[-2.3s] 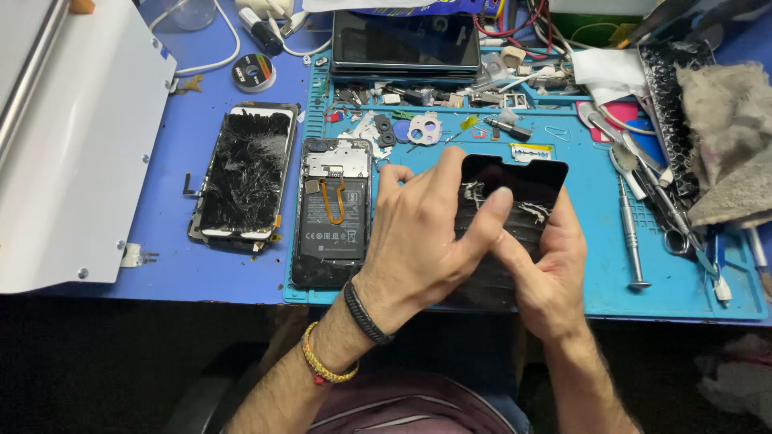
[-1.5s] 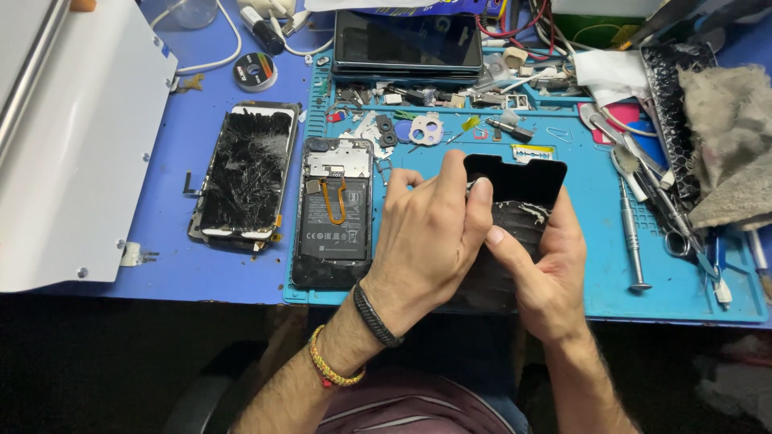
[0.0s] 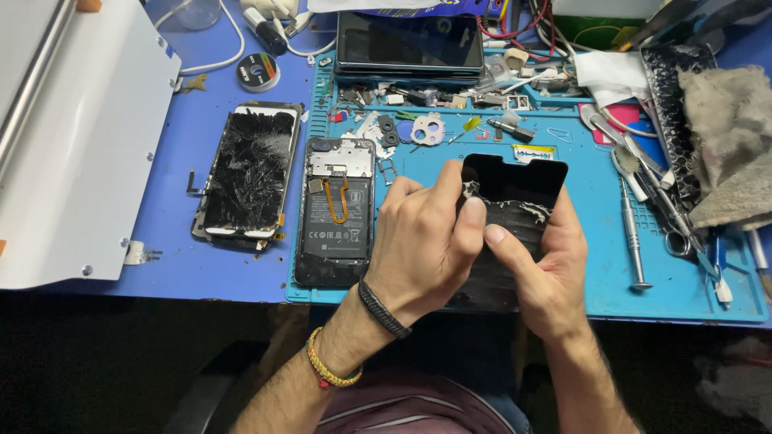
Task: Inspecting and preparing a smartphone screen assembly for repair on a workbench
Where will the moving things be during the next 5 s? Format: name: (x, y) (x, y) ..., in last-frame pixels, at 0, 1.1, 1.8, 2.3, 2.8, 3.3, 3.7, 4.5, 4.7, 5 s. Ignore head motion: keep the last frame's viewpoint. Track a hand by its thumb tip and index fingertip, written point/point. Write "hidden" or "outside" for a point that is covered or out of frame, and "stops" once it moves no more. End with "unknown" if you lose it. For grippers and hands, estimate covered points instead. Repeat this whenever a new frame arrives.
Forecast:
left hand: (477, 203)/(467, 189) (476, 210)/(473, 187) (492, 211)/(487, 203) (477, 203)/(474, 195) (475, 190)/(463, 197) (487, 197)/(461, 199) (464, 194)/(458, 202) (474, 206)/(460, 191) (471, 181)/(451, 200) (452, 190)/(455, 203)

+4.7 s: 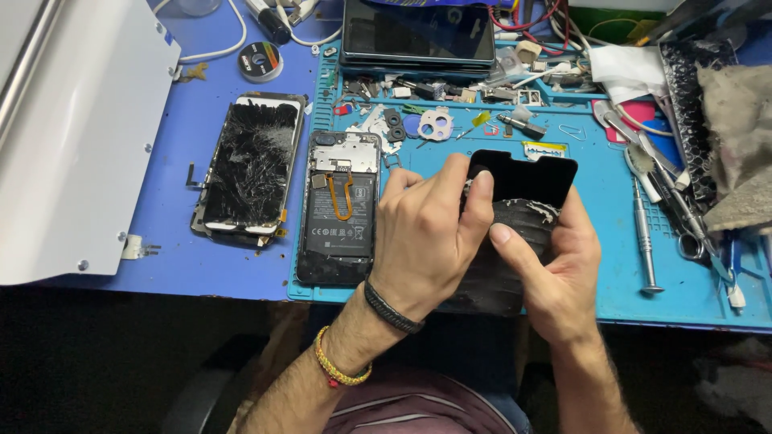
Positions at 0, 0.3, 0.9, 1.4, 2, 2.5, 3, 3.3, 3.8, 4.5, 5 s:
left hand: (486, 180)/(463, 198) (467, 189)/(467, 202) (466, 183)/(457, 202) (482, 180)/(464, 202) (500, 181)/(469, 203) (512, 202)/(494, 158) (476, 189)/(468, 203) (511, 183)/(475, 200) (485, 181)/(486, 200) (465, 178)/(502, 163) (481, 182)/(470, 203)
right hand: (497, 228)/(516, 179) (499, 230)/(519, 180) (495, 227)/(513, 183) (500, 226)/(520, 175) (504, 227)/(518, 173) (509, 227)/(526, 174) (505, 227)/(519, 172) (506, 228)/(521, 176) (510, 228)/(530, 177) stops

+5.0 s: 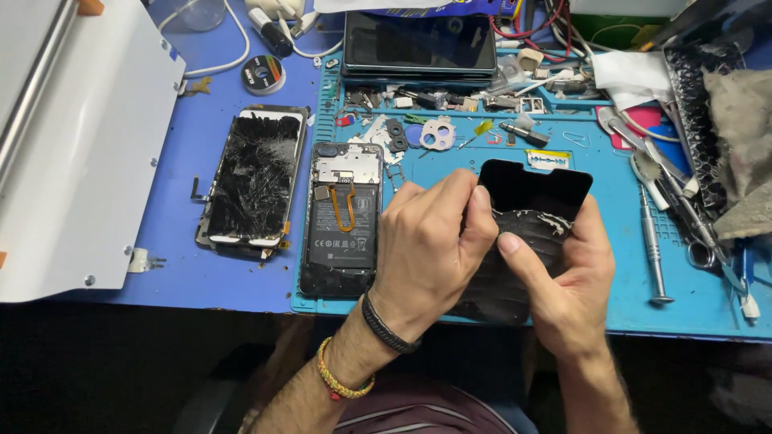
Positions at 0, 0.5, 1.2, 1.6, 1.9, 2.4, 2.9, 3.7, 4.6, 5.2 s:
left hand: (479, 193)/(468, 214) (502, 200)/(483, 207) (496, 199)/(487, 194) (470, 196)/(471, 212) (450, 193)/(486, 189) (476, 192)/(478, 203) (469, 196)/(487, 184) (460, 206)/(492, 186) (515, 207)/(487, 208) (525, 214)/(486, 205)
right hand: (506, 238)/(535, 187) (508, 237)/(538, 183) (509, 239)/(540, 184) (505, 241)/(534, 192) (508, 239)/(539, 190) (506, 237)/(538, 191) (514, 234)/(550, 183) stops

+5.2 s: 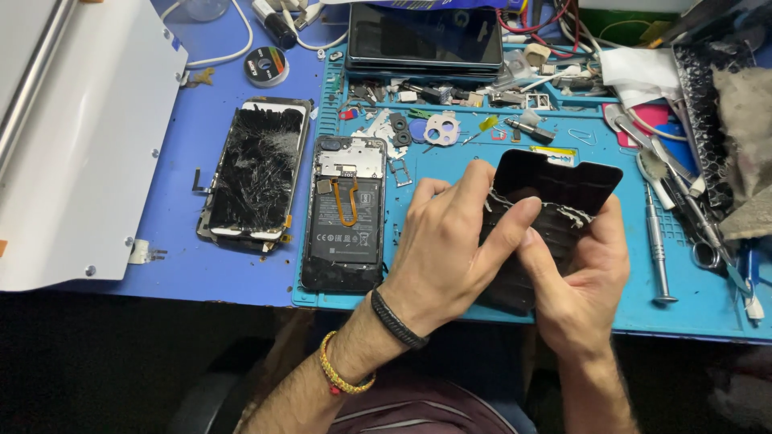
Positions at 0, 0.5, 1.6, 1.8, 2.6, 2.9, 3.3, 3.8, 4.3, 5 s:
black notched phone screen panel: (539, 230) (539, 230) (531, 231) (525, 234) (524, 241) (530, 239) (528, 244) (532, 237) stops
left hand: (532, 211)/(492, 201) (502, 211)/(499, 199) (524, 208)/(483, 211) (496, 198)/(480, 208) (494, 210)/(482, 213) (516, 212)/(485, 214) (497, 211)/(485, 222) (517, 208)/(482, 216) (484, 194)/(496, 205) (489, 197)/(478, 217)
right hand: (524, 229)/(560, 180) (521, 228)/(558, 183) (523, 224)/(545, 192) (515, 230)/(541, 190) (517, 233)/(541, 195) (522, 230)/(537, 188) (523, 235)/(536, 202) (524, 230)/(541, 189) stops

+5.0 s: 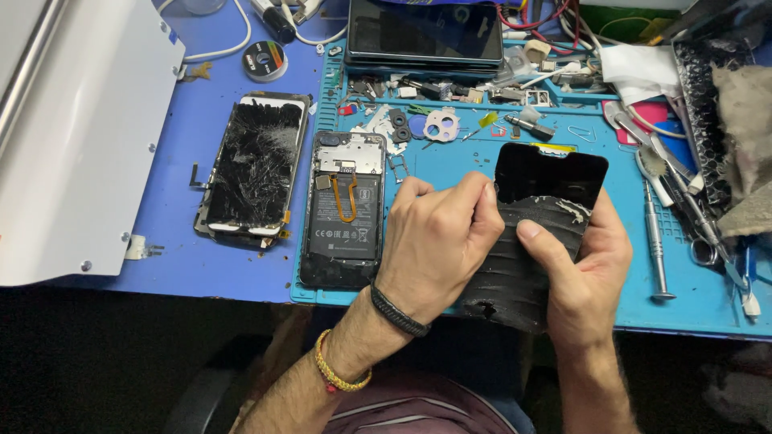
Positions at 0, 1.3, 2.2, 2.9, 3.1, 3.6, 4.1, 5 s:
black notched phone screen panel: (532, 234) (528, 234) (538, 231) (534, 232) (542, 231) (534, 234) (542, 230) (563, 226)
left hand: (489, 193)/(478, 212) (490, 190)/(481, 203) (482, 189)/(500, 172) (485, 192)/(478, 211) (478, 185)/(503, 145) (494, 189)/(486, 205) (480, 189)/(509, 176) (489, 184)/(507, 191)
right hand: (527, 224)/(544, 186) (522, 226)/(540, 187) (532, 222)/(551, 182) (525, 226)/(545, 185) (534, 222)/(553, 178) (526, 224)/(544, 181) (534, 223)/(552, 179) (556, 222)/(581, 177)

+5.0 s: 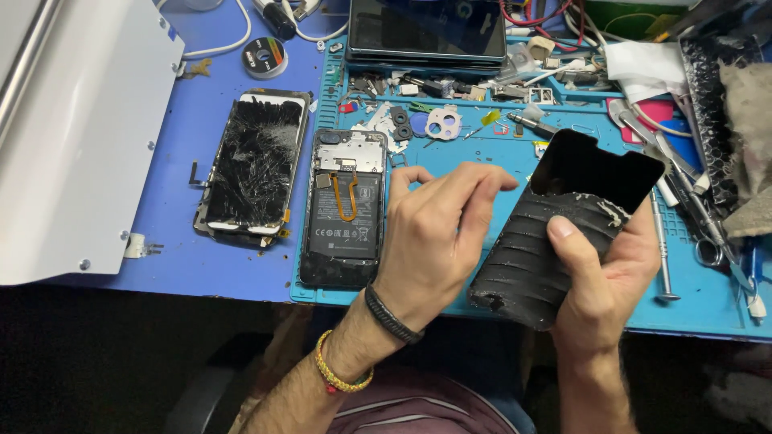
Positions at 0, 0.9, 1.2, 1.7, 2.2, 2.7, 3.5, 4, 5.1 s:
black notched phone screen panel: (567, 227) (675, 236) (674, 239) (674, 240) (668, 241) (652, 237) (552, 204) (548, 229) (532, 222)
left hand: (492, 183)/(511, 190) (480, 212)/(506, 222) (456, 224)/(490, 221) (489, 204)/(504, 217) (508, 198)/(511, 202) (494, 217)/(506, 220) (533, 204)/(529, 182) (522, 251)/(513, 184) (508, 285)/(494, 188)
right hand: (560, 222)/(586, 176) (675, 231)/(701, 194) (672, 233)/(699, 195) (666, 232)/(703, 190) (662, 233)/(697, 193) (648, 226)/(675, 191) (547, 205)/(588, 156) (539, 235)/(584, 196) (592, 227)/(565, 184)

